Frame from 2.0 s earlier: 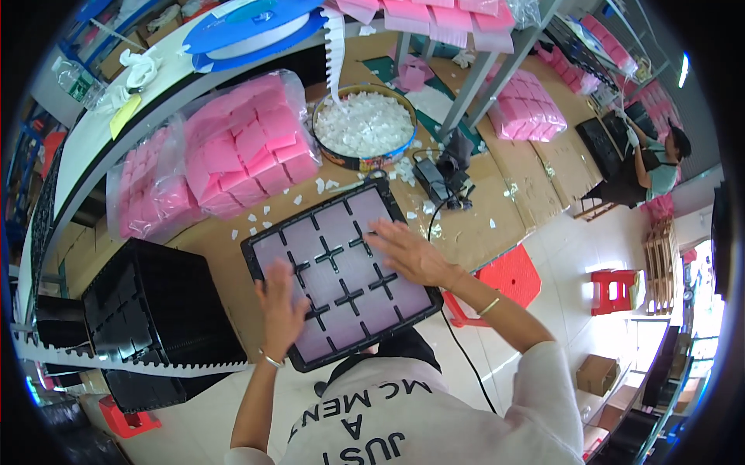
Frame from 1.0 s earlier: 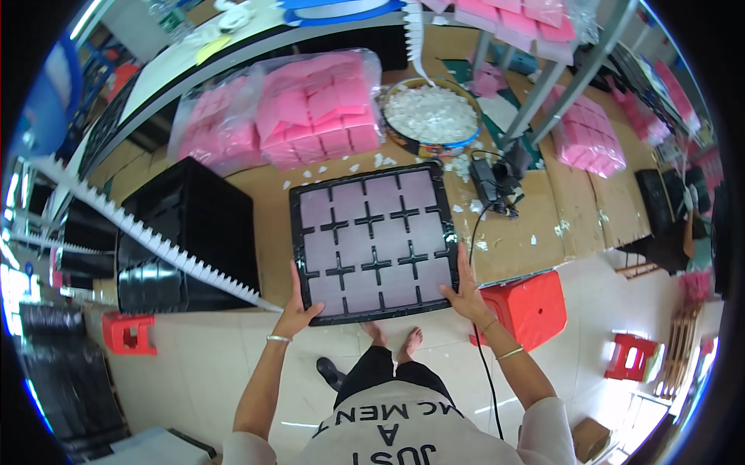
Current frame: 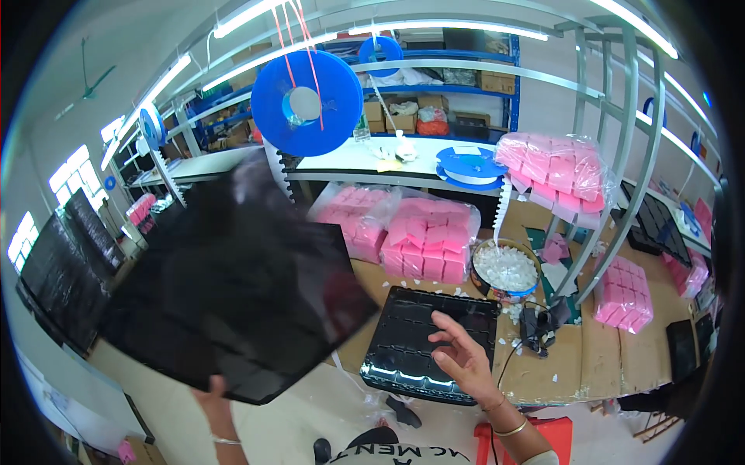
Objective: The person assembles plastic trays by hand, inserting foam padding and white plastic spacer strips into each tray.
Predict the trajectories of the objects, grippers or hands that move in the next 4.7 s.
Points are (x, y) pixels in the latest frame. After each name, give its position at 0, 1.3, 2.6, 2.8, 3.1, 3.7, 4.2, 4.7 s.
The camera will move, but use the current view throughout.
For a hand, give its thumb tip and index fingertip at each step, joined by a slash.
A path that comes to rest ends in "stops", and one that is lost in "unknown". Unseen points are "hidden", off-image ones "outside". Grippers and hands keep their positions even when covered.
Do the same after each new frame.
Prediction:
black plastic tray with pink foam lining: (239, 296) (279, 255) stops
white notched spacer strip: (277, 169) (277, 169) (335, 263) (326, 251) (292, 237) (263, 254) (284, 235) (307, 216)
left hand: (217, 371)/(200, 357) (248, 312)/(230, 308) (353, 379)/(352, 387) (353, 372)/(352, 379) (338, 369)/(334, 375) (340, 382)/(335, 384) (351, 367)/(348, 369) (346, 360)/(345, 361)
right hand: (438, 357)/(438, 321) (333, 280)/(330, 262) (366, 384)/(368, 384) (367, 377)/(369, 375) (393, 331)/(394, 329) (401, 297)/(403, 297) (402, 301)/(402, 299) (389, 326)/(391, 324)

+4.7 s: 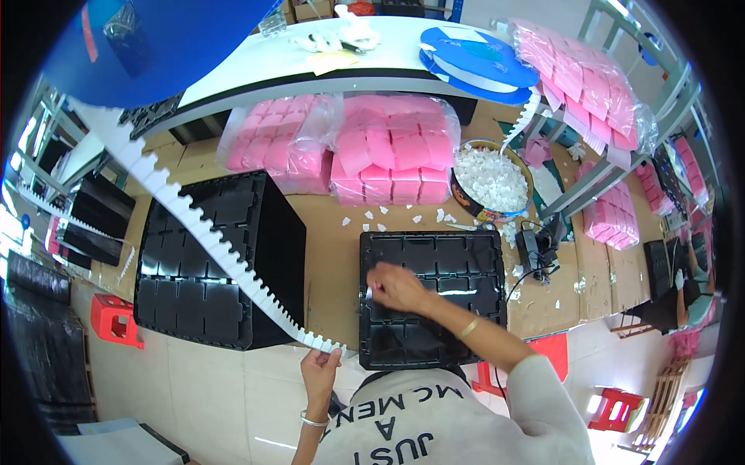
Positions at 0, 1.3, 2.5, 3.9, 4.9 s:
white notched spacer strip: (209, 238) (195, 305) (293, 209) (227, 287) (266, 244)
left hand: (340, 348)/(338, 347) (345, 376)/(342, 378) (389, 352)/(388, 348) (386, 353)/(388, 352) (377, 350)/(379, 344)
right hand: (379, 287)/(380, 285) (388, 344)/(390, 341) (475, 239)/(473, 237) (405, 351)/(410, 342) (403, 362)/(404, 356)

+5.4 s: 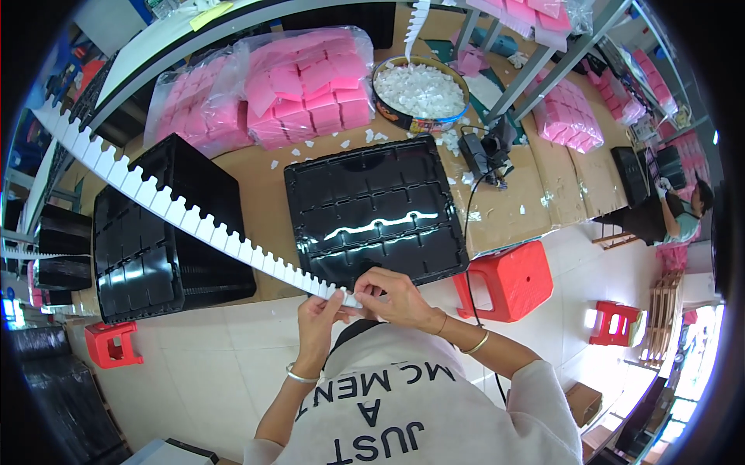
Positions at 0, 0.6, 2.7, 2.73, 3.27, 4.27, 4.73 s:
white notched spacer strip: (186, 217) (167, 286) (243, 179) (243, 175) (264, 132) (138, 234) (181, 195)
left hand: (341, 293)/(347, 296) (322, 341)/(323, 351) (346, 301)/(342, 298) (347, 301)/(343, 299) (382, 295)/(380, 292) (277, 302)/(283, 309) (281, 289)/(277, 288)
right hand: (363, 294)/(364, 289) (447, 251)/(448, 250) (442, 260)/(442, 256) (442, 265)/(443, 261) (407, 289)/(402, 285) (375, 277)/(376, 274) (434, 195)/(435, 194)

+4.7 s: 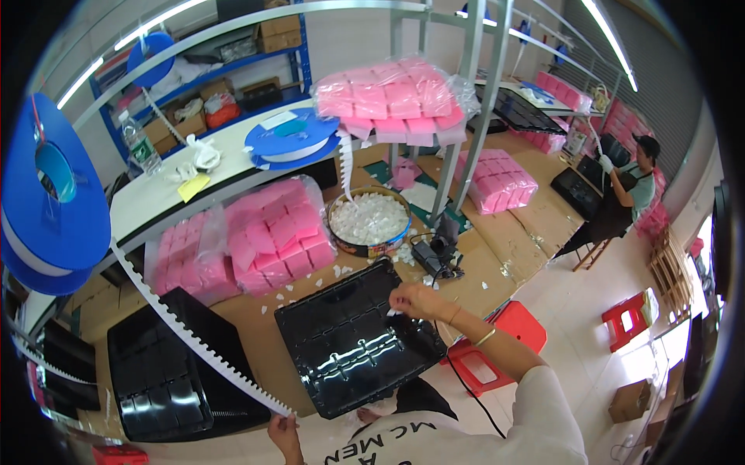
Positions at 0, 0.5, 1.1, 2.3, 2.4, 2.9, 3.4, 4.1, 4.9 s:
white notched spacer strip: (192, 341) (166, 370) (195, 429) (153, 366) stops
pink slotted foam sheet: hidden hidden hidden (273, 235) (271, 239) (267, 240) (263, 242) (288, 267) (346, 324)
left hand: (292, 414)/(288, 414) (291, 404)/(289, 408) (284, 411)/(275, 408) (239, 275)/(229, 275) (235, 277)/(225, 275) (222, 277)/(218, 272) (221, 273)/(217, 270) (244, 319)/(246, 321) (318, 395)/(319, 392)
right hand: (396, 306)/(397, 305) (375, 275)/(376, 274) (375, 283)/(375, 281) (381, 234)/(378, 229) (370, 239)/(367, 233) (311, 228)/(308, 221) (307, 219)/(306, 216) (340, 263)/(338, 261) (414, 339)/(414, 335)

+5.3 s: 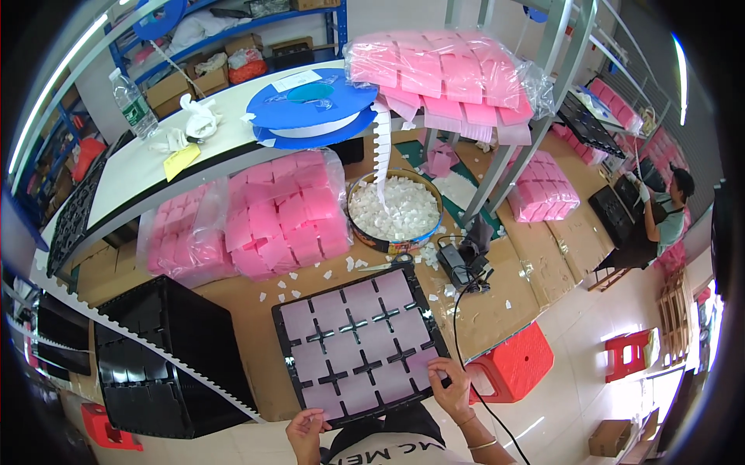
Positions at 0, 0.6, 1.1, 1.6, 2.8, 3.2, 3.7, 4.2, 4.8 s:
left hand: (320, 416)/(322, 411) (325, 413)/(325, 408) (330, 419)/(326, 408) (329, 358)/(317, 340) (280, 316)/(268, 311) (302, 318)/(273, 302) (296, 332)/(272, 311) (329, 422)/(320, 403) (326, 406)/(286, 376)
right hand: (433, 371)/(434, 367) (435, 369)/(437, 366) (434, 378)/(434, 372) (398, 333)/(399, 316) (407, 284)/(415, 269) (403, 290)/(421, 267) (411, 306)/(422, 273) (433, 376)/(432, 365) (439, 368)/(444, 327)

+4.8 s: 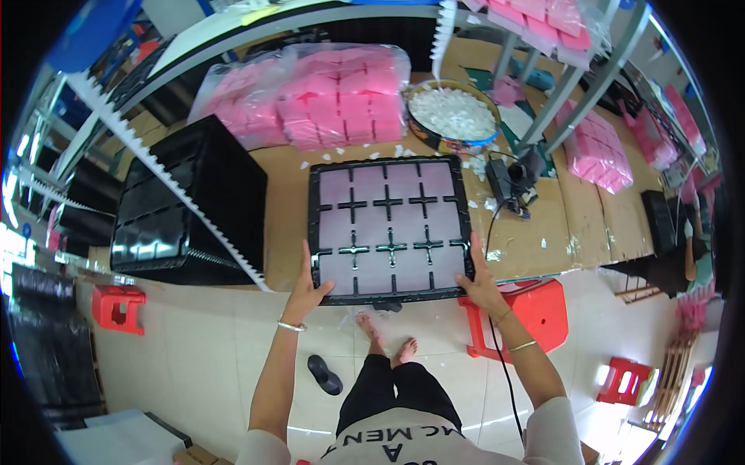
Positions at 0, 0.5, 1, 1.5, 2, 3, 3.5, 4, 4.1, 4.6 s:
black plastic tray: (390, 229) (392, 228) (111, 271) (159, 210) (145, 186) stops
white notched spacer strip: (169, 180) (169, 180) (169, 180) (169, 180) (169, 180) (153, 191) (200, 172) (208, 178) (201, 188) (310, 242)
left hand: (332, 284)/(300, 242) (368, 304)/(368, 255) (163, 377)/(145, 362) (148, 261)/(136, 270) (155, 249)/(125, 251) (261, 300)/(258, 290) (321, 249)/(329, 252) (323, 247)/(329, 252) (328, 250)/(332, 254) (323, 258)/(327, 269)
right hand: (458, 277)/(474, 233) (470, 268)/(475, 218) (438, 294)/(420, 267) (355, 226)/(342, 218) (206, 174)/(194, 158) (250, 281)/(247, 279) (336, 269)/(337, 256) (358, 262)/(358, 255) (356, 261)/(357, 255) (347, 263)/(348, 264)

